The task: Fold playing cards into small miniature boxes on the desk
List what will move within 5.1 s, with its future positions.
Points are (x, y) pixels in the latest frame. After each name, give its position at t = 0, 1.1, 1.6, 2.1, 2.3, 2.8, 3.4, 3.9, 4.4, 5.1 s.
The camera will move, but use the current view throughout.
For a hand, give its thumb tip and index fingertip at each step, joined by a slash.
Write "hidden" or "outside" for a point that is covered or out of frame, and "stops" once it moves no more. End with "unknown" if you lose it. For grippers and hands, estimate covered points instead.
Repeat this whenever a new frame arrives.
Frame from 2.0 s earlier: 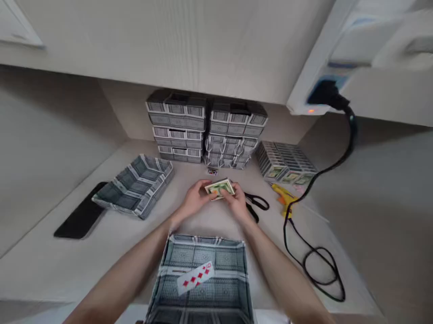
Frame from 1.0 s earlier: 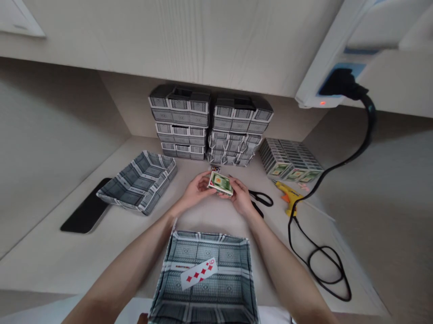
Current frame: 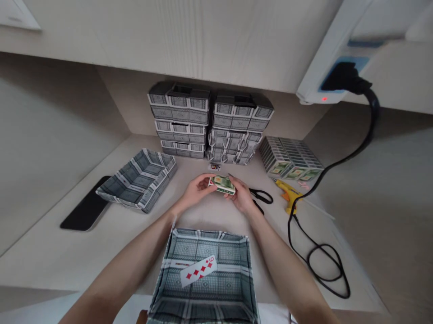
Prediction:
left hand: (216, 189)/(216, 177) (210, 187)/(214, 180) (213, 185)/(210, 181) (210, 185)/(212, 179) (209, 185)/(212, 179) (207, 185)/(211, 178) (211, 184)/(212, 179) (211, 184)/(213, 177) (207, 186)/(211, 179) (209, 182)/(213, 177)
right hand: (230, 179)/(227, 180) (229, 180)/(226, 179) (228, 182)/(225, 176) (229, 181)/(226, 176) (227, 182)/(226, 179) (217, 194)/(222, 176) (218, 192)/(221, 176) (219, 191)/(222, 176) (214, 195)/(223, 180) (217, 192)/(222, 180)

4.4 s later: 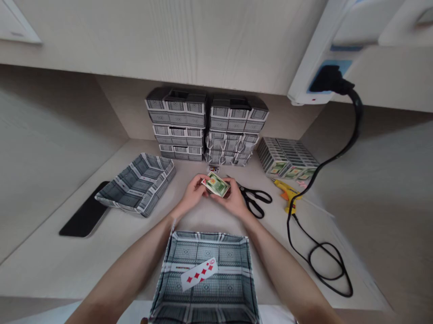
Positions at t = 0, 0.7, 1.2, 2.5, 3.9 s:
green playing card pack: (216, 185) (216, 184) (218, 183) (224, 181) (226, 184)
right hand: (213, 197)/(221, 182) (216, 194)/(220, 181) (218, 190)/(222, 180) (236, 175)/(225, 182) (234, 178)/(230, 175)

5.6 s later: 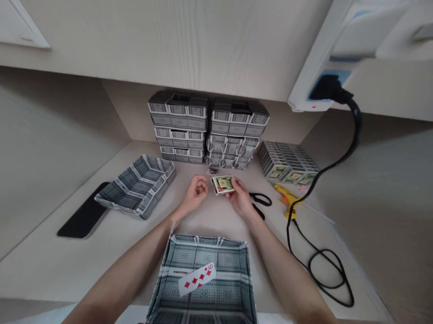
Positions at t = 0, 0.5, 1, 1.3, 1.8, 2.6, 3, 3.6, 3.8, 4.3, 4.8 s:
green playing card pack: (223, 184) (219, 184) (220, 186) (220, 185) (222, 187) (213, 187) (218, 191) (218, 189) (222, 190) (216, 182) (214, 180)
left hand: (206, 194)/(208, 183) (209, 185)/(209, 189) (212, 187)/(210, 195) (212, 188)/(208, 197) (212, 194)/(212, 188) (213, 192)/(210, 189) (216, 198)/(216, 188) (210, 193)/(214, 186) (212, 192)/(217, 185) (212, 195)/(215, 183) (208, 198)/(213, 184)
right hand: (233, 180)/(232, 178) (227, 185)/(226, 190) (230, 182)/(228, 191) (230, 181)/(229, 190) (232, 181)/(232, 195) (224, 187)/(220, 186) (220, 191)/(218, 187) (228, 187)/(221, 185) (232, 186)/(225, 185) (229, 188)/(224, 180) (227, 189)/(222, 182)

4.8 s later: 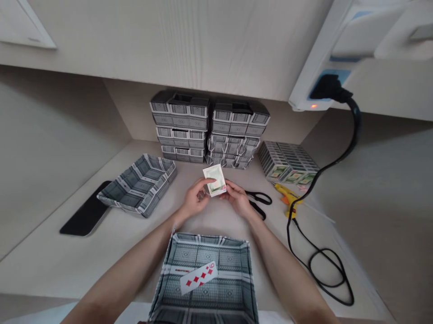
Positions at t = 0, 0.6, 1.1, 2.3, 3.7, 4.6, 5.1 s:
green playing card pack: (214, 179) (218, 181) (225, 181) (240, 170) (237, 170) (235, 171) (232, 173)
deck of playing cards: (219, 196) (216, 199) (218, 193) (221, 193) (215, 199) (216, 212) (216, 212)
left hand: (208, 197)/(214, 183) (210, 190)/(206, 175) (216, 192)/(216, 191) (219, 197)/(216, 193) (212, 188)/(210, 182) (198, 182)/(199, 177) (208, 187)/(211, 185)
right hand: (227, 188)/(222, 181) (223, 191)/(220, 185) (227, 191)/(226, 184) (240, 180)/(233, 177) (239, 179)/(237, 177) (237, 180)/(235, 179) (230, 182)/(231, 178)

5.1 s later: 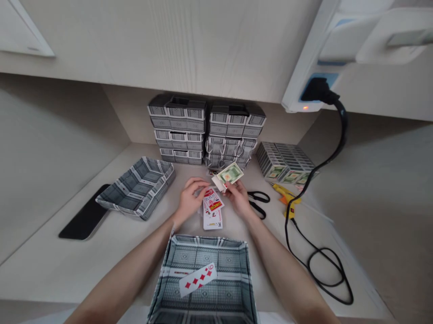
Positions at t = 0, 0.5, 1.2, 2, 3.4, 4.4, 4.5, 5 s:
green playing card pack: (230, 175) (221, 180) (223, 179) (218, 183) (227, 183) stops
left hand: (207, 188)/(209, 186) (211, 194)/(213, 189) (212, 197)/(219, 193) (208, 192)/(209, 185) (213, 195)/(213, 178) (213, 194)/(211, 183) (213, 195)/(211, 182) (208, 190)/(206, 176)
right hand: (228, 184)/(229, 180) (222, 190)/(223, 181) (225, 187)/(225, 180) (219, 196)/(218, 185) (223, 190)/(219, 188) stops

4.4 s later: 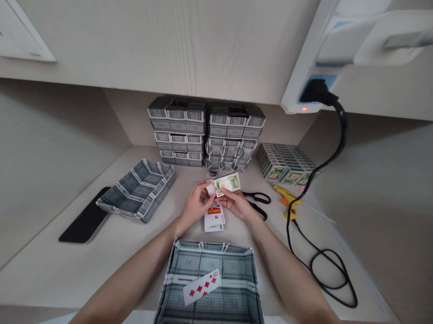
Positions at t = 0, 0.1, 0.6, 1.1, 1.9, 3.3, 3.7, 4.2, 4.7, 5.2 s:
green playing card pack: (227, 184) (227, 184) (226, 184) (224, 186) (224, 190) (200, 186) (194, 181) (195, 181) (190, 181) (200, 186)
gray card-made box with top slot: (236, 121) (236, 121) (236, 121) (236, 121) (236, 121) (236, 121) (232, 121) (233, 133) (237, 187) (237, 185)
left hand: (214, 196)/(211, 185) (214, 197)/(211, 184) (209, 192)/(207, 178) (210, 190)/(210, 188) (210, 193)/(212, 188) (211, 192)/(196, 174) (206, 186)/(189, 171) (208, 188)/(189, 170) (203, 188)/(179, 170) (206, 190)/(192, 172)
right hand: (223, 191)/(219, 191) (223, 191)/(219, 191) (222, 191)/(219, 188) (219, 193)/(216, 191) (218, 196)/(218, 190) (231, 186)/(225, 174) (243, 121)/(248, 105) (235, 143)/(235, 133) (233, 200)/(233, 188) (206, 187)/(203, 166)

